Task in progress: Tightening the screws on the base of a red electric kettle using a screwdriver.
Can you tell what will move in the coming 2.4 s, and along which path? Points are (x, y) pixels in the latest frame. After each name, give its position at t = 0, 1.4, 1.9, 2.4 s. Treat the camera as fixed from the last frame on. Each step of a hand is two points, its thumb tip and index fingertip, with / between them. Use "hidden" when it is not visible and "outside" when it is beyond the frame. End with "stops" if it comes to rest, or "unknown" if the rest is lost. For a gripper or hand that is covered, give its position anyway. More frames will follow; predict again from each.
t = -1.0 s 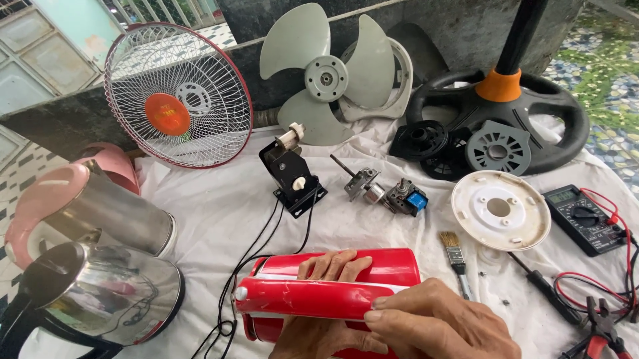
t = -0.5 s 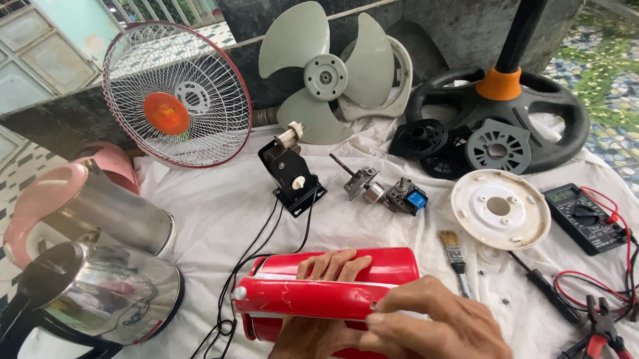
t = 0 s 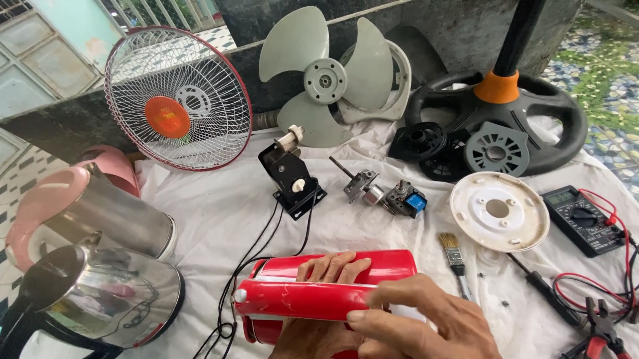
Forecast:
left hand: (380, 306)/(368, 261) (387, 318)/(368, 262) (383, 319)/(366, 260) (387, 336)/(366, 260)
right hand: (362, 340)/(354, 315) (375, 338)/(368, 317) (363, 342)/(361, 321) (380, 319)/(363, 308)

